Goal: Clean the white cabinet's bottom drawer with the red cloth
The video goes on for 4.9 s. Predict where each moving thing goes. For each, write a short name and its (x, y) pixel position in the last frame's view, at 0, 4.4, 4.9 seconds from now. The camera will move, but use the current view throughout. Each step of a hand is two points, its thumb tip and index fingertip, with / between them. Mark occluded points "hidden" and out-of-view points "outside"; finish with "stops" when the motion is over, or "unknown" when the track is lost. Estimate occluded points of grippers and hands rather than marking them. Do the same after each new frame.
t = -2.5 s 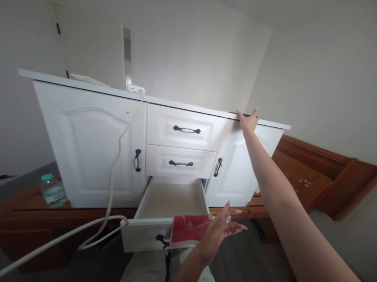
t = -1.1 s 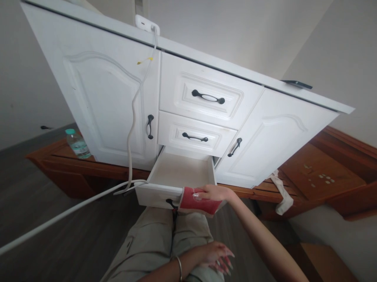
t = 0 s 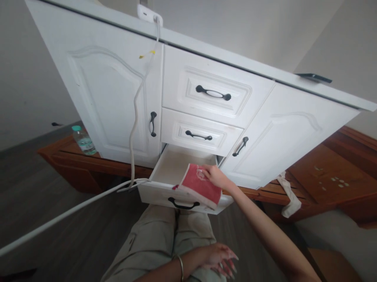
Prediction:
red cloth: (199, 186) (160, 179) (204, 187)
right hand: (200, 170)/(203, 175) (166, 185)/(163, 186) (213, 193)/(211, 197)

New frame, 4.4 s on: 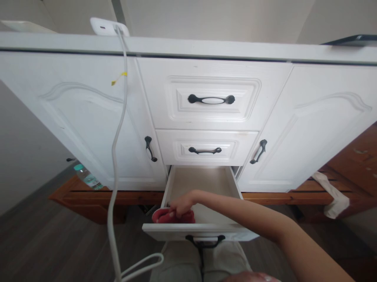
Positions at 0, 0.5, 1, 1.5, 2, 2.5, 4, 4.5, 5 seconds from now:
red cloth: (171, 216) (227, 216) (180, 174) (221, 170) (224, 195) (236, 206) (268, 250) (254, 248) (244, 235)
white drawer with black handle: (201, 215) (201, 215) (201, 215) (201, 215) (201, 215) (201, 215) (204, 212) (202, 182) (203, 179)
right hand: (181, 218)/(177, 220) (240, 219)/(238, 225) (182, 177)/(179, 177) (216, 176)/(214, 174) (229, 200)/(223, 193) (247, 207)/(240, 208) (264, 250)/(270, 250) (256, 250)/(258, 248) (247, 235)/(249, 232)

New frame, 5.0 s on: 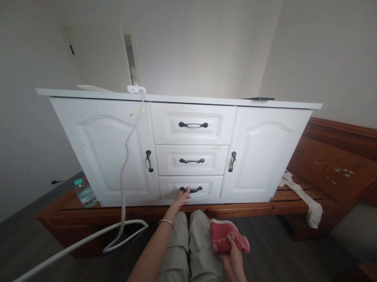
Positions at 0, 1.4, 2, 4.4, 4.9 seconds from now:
red cloth: (226, 236) (170, 180) (202, 198) (219, 206) (219, 217)
right hand: (228, 235)/(231, 234) (167, 192)/(167, 181) (202, 200)/(200, 195) (220, 205)/(222, 206) (218, 216)/(220, 217)

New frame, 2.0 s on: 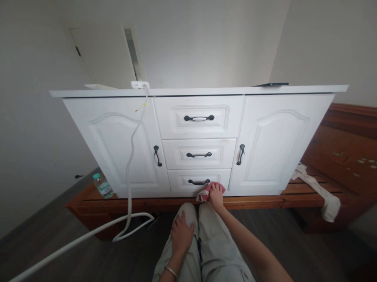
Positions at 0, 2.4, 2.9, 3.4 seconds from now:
red cloth: (211, 191) (228, 199) (228, 210) (230, 205)
right hand: (210, 193)/(208, 188) (229, 198)/(230, 199) (227, 209)/(229, 209) (230, 206)/(233, 205)

